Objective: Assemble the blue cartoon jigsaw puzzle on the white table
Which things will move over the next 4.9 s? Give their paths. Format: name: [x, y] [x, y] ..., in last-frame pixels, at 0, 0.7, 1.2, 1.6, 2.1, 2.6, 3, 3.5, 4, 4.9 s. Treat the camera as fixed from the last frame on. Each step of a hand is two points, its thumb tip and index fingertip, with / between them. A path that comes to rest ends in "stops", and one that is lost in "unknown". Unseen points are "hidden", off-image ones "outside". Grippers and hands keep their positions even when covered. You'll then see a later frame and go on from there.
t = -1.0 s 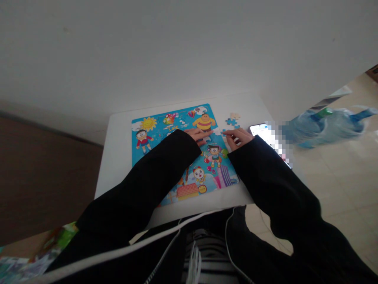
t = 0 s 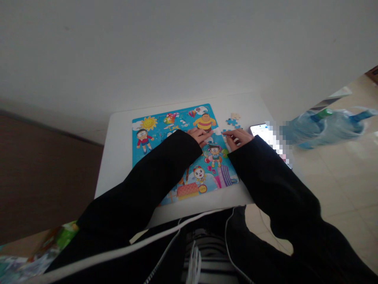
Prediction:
blue and white puzzle piece: [220, 138] [216, 142] [214, 142] [213, 145] [210, 145] [208, 144] [213, 144] [208, 143] [209, 143] [222, 146]
left hand: [207, 142]/[212, 131] [212, 144]/[215, 138] [210, 145]/[211, 139] [212, 149]/[213, 141] [207, 147]/[207, 144] [201, 151]/[201, 146] [202, 149]/[201, 144] [202, 147]/[204, 143] [203, 147]/[205, 145] [211, 141]/[214, 137]
right hand: [228, 135]/[222, 134] [224, 138]/[219, 137] [217, 144]/[215, 138] [217, 141]/[210, 137] [218, 141]/[211, 134] [211, 148]/[206, 138] [212, 145]/[212, 141] [207, 142]/[206, 138] [214, 141]/[212, 138] [227, 148]/[224, 148]

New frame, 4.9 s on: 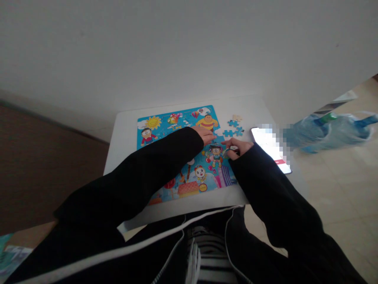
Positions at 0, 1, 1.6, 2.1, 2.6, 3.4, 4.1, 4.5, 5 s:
blue and white puzzle piece: [223, 147] [235, 145] [227, 144] [210, 144] [212, 143] [211, 144] [207, 109] stops
left hand: [213, 141]/[215, 138] [208, 151]/[210, 148] [203, 150]/[204, 144] [205, 153]/[206, 149] [206, 157]/[210, 147] [182, 156]/[187, 145] [190, 130]/[191, 124] [204, 123]/[205, 114] [204, 122]/[206, 113]
right hand: [228, 149]/[225, 149] [236, 147]/[235, 143] [231, 145]/[228, 140] [214, 141]/[210, 138] [216, 142]/[211, 139] [210, 146]/[210, 139] [212, 108]/[211, 107] [211, 112]/[213, 112] [211, 113]/[210, 113]

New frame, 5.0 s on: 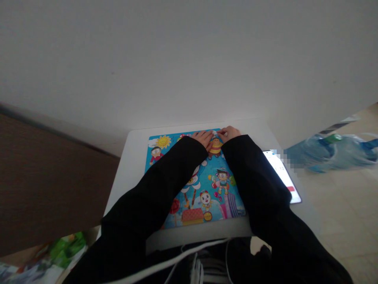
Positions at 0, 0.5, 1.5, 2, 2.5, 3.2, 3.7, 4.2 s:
blue puzzle piece: [239, 145] [239, 145] [235, 146] [215, 158] stops
left hand: [212, 143]/[214, 134] [214, 145]/[217, 134] [201, 185]/[206, 170] [210, 176]/[211, 162] [211, 177]/[212, 161] [211, 176]/[212, 159] [210, 174]/[211, 159] [209, 173]/[212, 162]
right hand: [218, 134]/[217, 133] [253, 113]/[251, 111] [233, 152]/[234, 146] [217, 163]/[215, 155] [216, 164]/[221, 161] [213, 163]/[220, 162] [216, 164]/[221, 162] [216, 164]/[220, 160]

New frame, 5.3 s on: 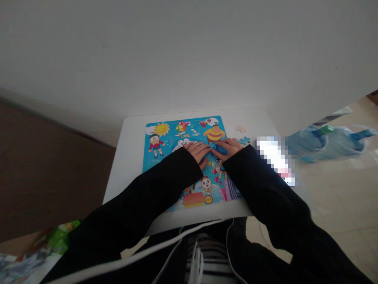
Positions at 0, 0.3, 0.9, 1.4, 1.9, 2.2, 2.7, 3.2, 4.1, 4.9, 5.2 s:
left hand: [207, 158]/[210, 149] [207, 161]/[211, 150] [209, 161]/[211, 149] [213, 171]/[219, 160] [209, 160]/[212, 154] [210, 160]/[212, 154] [209, 158]/[211, 152] [209, 161]/[211, 153] [209, 160]/[211, 151] [211, 166]/[215, 158] [209, 161]/[211, 152]
right hand: [212, 149]/[214, 144] [217, 147]/[215, 143] [216, 147]/[214, 140] [214, 146]/[211, 141] [214, 153]/[213, 147] [213, 153]/[215, 148] [218, 149]/[213, 147] [217, 150]/[213, 150] [218, 148]/[220, 147] stops

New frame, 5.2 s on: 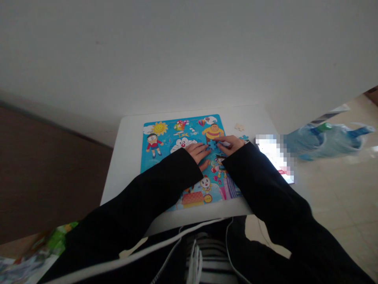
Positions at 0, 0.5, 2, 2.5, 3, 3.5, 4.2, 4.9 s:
right hand: [218, 144]/[214, 139] [215, 149]/[213, 143] [217, 148]/[215, 144] [218, 147]/[212, 147] [214, 151]/[214, 144] [212, 150]/[213, 143] [218, 149]/[216, 147] [216, 151]/[214, 143]

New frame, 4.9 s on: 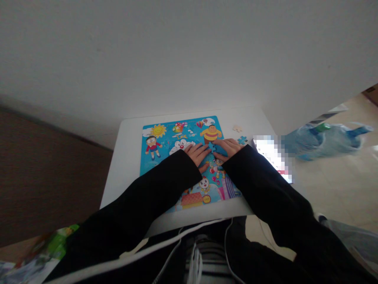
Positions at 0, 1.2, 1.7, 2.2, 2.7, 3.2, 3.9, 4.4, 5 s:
blue puzzle piece: [242, 140] [242, 140] [242, 140] [242, 140] [242, 140] [242, 140] [242, 140] [243, 138] [236, 124]
left hand: [208, 163]/[210, 149] [211, 166]/[212, 153] [211, 166]/[212, 152] [213, 166]/[212, 149] [211, 165]/[211, 151] [212, 166]/[211, 151] [210, 167]/[212, 148] [199, 186]/[203, 166] [185, 198]/[192, 181]
right hand: [215, 152]/[213, 144] [216, 149]/[213, 145] [216, 150]/[211, 146] [216, 150]/[212, 146] [216, 148]/[212, 143] [213, 149]/[210, 144] [286, 141]/[279, 136] [245, 142]/[244, 128] [238, 125]/[237, 122]

